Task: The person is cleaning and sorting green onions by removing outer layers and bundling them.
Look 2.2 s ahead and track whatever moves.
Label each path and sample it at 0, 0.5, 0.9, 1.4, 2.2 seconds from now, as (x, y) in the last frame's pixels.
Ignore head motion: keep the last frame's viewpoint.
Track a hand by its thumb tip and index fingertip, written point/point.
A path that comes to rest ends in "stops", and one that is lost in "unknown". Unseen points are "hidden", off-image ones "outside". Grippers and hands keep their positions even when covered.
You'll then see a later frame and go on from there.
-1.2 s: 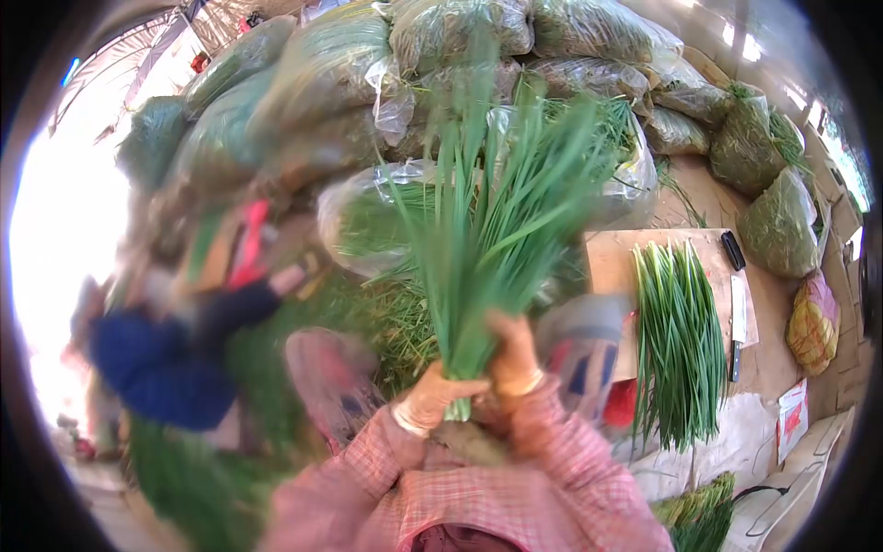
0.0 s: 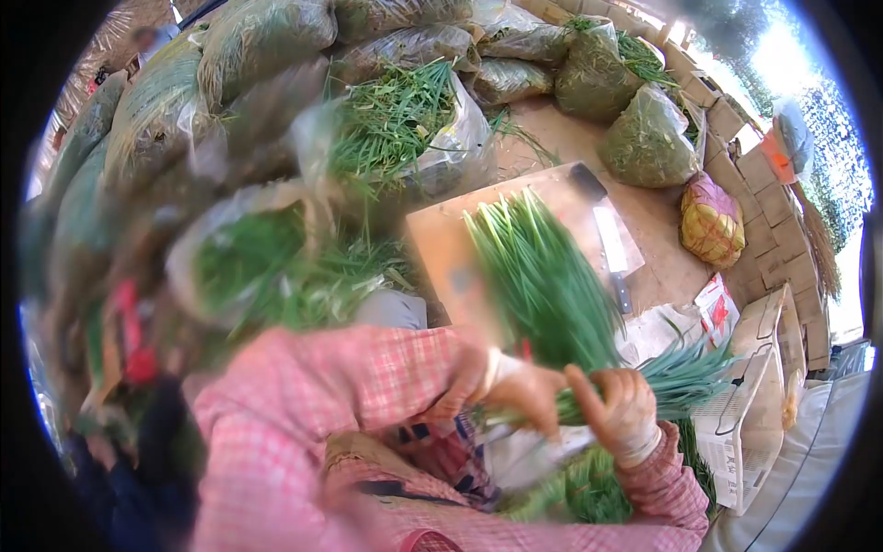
bunch of green onions: (642, 386) (525, 256) (521, 241) (515, 243) hidden
pile of cleaned green onions: (545, 283) (527, 268) (526, 250) (521, 255) hidden
left hand: (552, 446)/(567, 416) (489, 244)/(482, 247) (520, 251)/(502, 248) (527, 261)/(509, 259) (270, 250)/(265, 242)
right hand: (593, 388)/(568, 365) (541, 239)/(563, 204) (524, 231)/(546, 207) (532, 217)/(533, 211) (310, 193)/(305, 186)

